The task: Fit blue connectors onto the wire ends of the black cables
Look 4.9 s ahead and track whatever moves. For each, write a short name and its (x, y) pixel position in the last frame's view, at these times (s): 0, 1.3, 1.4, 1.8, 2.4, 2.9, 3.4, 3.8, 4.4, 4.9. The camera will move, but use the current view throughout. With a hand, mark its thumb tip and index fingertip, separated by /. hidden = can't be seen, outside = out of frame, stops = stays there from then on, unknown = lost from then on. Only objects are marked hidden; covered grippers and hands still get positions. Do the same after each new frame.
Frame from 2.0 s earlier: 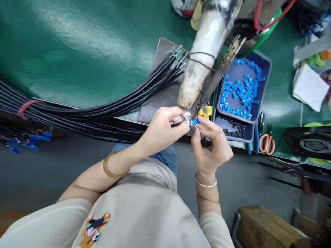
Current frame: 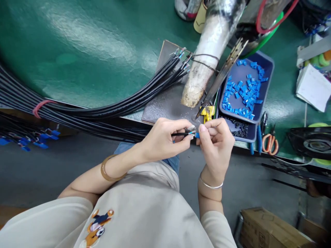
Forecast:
black cable: (179, 134) (177, 137) (177, 138) (174, 139) (172, 139) (173, 134) (173, 129) (173, 130) (174, 131) (173, 135)
thin solder wire: hidden (209, 123) (210, 122) (209, 120) (211, 115) (241, 87) (230, 139) (207, 120) (208, 119) (206, 122)
left hand: (189, 137)/(189, 138) (187, 138)/(190, 141) (187, 137)/(191, 141) (188, 140)/(186, 143) (189, 145)/(182, 144) (181, 150)/(181, 159) (188, 131)/(184, 134) (191, 132)/(186, 134) (191, 134)/(187, 136) (186, 142)/(184, 135)
right hand: (201, 126)/(203, 132) (196, 137)/(194, 139) (196, 138)/(194, 139) (194, 139)/(193, 141) (193, 142)/(192, 147) (222, 125)/(223, 126) (224, 135)/(228, 135) (195, 132)/(195, 131) (194, 133)/(194, 133) (190, 138)/(190, 134)

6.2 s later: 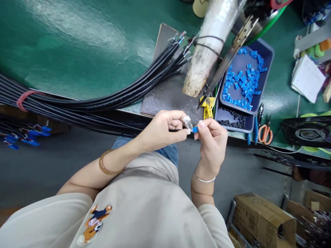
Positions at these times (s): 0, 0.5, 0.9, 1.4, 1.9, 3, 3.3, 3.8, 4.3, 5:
black cable: (175, 130) (175, 122) (179, 115) (180, 109) (179, 111) (180, 113) (181, 115) (179, 118) (178, 123) (178, 119)
blue connector: (195, 130) (196, 122) (198, 114) (200, 109) (199, 110) (200, 109) (198, 112) (197, 116) stops
thin solder wire: (208, 110) (216, 113) (200, 121) (200, 115) (200, 115) (201, 115) (209, 129) (208, 131) (197, 121) (206, 120)
left hand: (189, 134)/(186, 132) (192, 125)/(185, 128) (195, 118)/(189, 120) (196, 114)/(188, 114) (194, 115)/(188, 115) (192, 114)/(186, 116) (194, 115)/(189, 121) (190, 118)/(187, 122) (187, 126)/(183, 130) (187, 118)/(186, 123)
right hand: (199, 122)/(197, 132) (217, 127)/(224, 117) (198, 125)/(200, 126) (200, 120)/(202, 120) (199, 120)/(201, 121) (201, 119)/(201, 119) (199, 120)/(199, 121) (198, 122)/(199, 122) (195, 127)/(193, 124) (207, 125)/(212, 120)

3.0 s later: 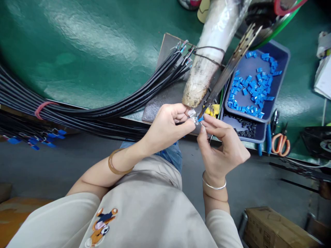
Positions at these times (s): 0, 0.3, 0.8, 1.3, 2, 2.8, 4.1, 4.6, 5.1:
black cable: (180, 123) (181, 124) (179, 127) (179, 132) (179, 128) (182, 122) (181, 125) (180, 124) (181, 121)
blue connector: (201, 119) (199, 122) (198, 126) (198, 126) (198, 127) (202, 120) (200, 124) (199, 124) (201, 121)
thin solder wire: (202, 125) (210, 140) (209, 143) (198, 131) (207, 131) (201, 125) (199, 128) (199, 128) (200, 125)
left hand: (193, 123)/(186, 126) (194, 125)/(189, 131) (190, 127)/(187, 132) (187, 135)/(183, 140) (188, 128)/(187, 133) (192, 121)/(192, 123) (192, 127)/(191, 130) (192, 127)/(191, 132) (195, 123)/(194, 126)
right hand: (202, 129)/(202, 130) (200, 130)/(200, 131) (199, 132)/(199, 132) (196, 136)/(194, 134) (209, 136)/(214, 131) (202, 130)/(205, 132) (200, 133)/(202, 136) (200, 132)/(202, 136) (202, 128)/(202, 131)

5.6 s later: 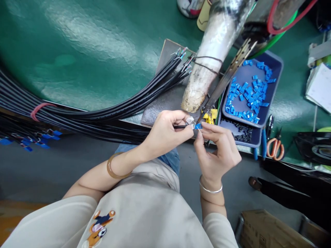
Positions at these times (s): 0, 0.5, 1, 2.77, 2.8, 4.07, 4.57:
thin solder wire: (199, 131) (200, 131) (202, 133) (244, 83) (244, 83) (244, 91) (235, 100)
black cable: hidden hidden hidden (176, 157) (177, 152) (161, 166) (160, 149)
left hand: (192, 129)/(191, 131) (192, 128)/(186, 132) (190, 134)/(188, 136) (181, 165)/(188, 167) (182, 161)/(189, 162) (158, 179)/(163, 188) (177, 140)/(171, 138)
right hand: (199, 134)/(199, 137) (200, 135)/(201, 138) (202, 136)/(202, 139) (234, 133)/(236, 136) (234, 133)/(236, 136) (222, 126)/(224, 127) (244, 131)/(245, 125)

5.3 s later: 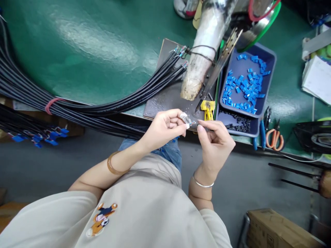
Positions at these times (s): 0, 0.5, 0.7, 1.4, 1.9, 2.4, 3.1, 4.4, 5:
thin solder wire: (205, 116) (208, 114) (209, 114) (200, 115) (201, 115) (206, 114) (215, 120) (235, 121) (242, 75)
black cable: (176, 125) (174, 123) (174, 124) (175, 125) (174, 127) (175, 131) (173, 130) (178, 131) (168, 117)
left hand: (190, 128)/(187, 125) (189, 124)/(185, 125) (191, 126)/(187, 127) (193, 127)/(187, 129) (193, 131)/(189, 129) (190, 134)/(187, 129) (189, 130)/(184, 130) (190, 137)/(186, 135) (181, 118)/(176, 118)
right hand: (198, 126)/(198, 122) (196, 129)/(194, 125) (202, 125)/(201, 124) (197, 124)/(195, 126) (198, 125)/(196, 127) (193, 129)/(194, 128) (220, 130)/(213, 130) (235, 140)/(246, 127) (235, 90)/(238, 91)

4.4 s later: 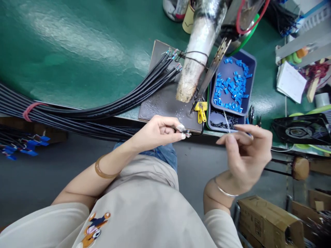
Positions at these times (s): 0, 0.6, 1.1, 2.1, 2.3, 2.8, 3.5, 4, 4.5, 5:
thin solder wire: (227, 121) (229, 77) (221, 89) (199, 127) (192, 126) (193, 124) (193, 119) stops
black cable: (175, 132) (164, 119) (169, 124) (174, 125) (173, 123) (174, 120) (174, 116) (175, 119) (175, 117) (176, 115)
blue connector: hidden hidden (228, 112) (195, 121) (192, 118) (192, 116) stops
left hand: (187, 137)/(183, 135) (177, 120)/(172, 120) (184, 124)/(179, 122) (185, 126)/(181, 126) (185, 122)/(182, 125) (186, 119)/(184, 120) (187, 117)/(185, 118) (189, 120)/(185, 123) (188, 118)/(187, 119) (189, 117)/(190, 117)
right hand: (227, 137)/(236, 125) (224, 91)/(226, 92) (227, 110)/(235, 117) (199, 128)/(201, 128) (191, 129)/(192, 130) (193, 126)/(194, 131) (193, 123)/(194, 128) (193, 124)/(194, 125) stops

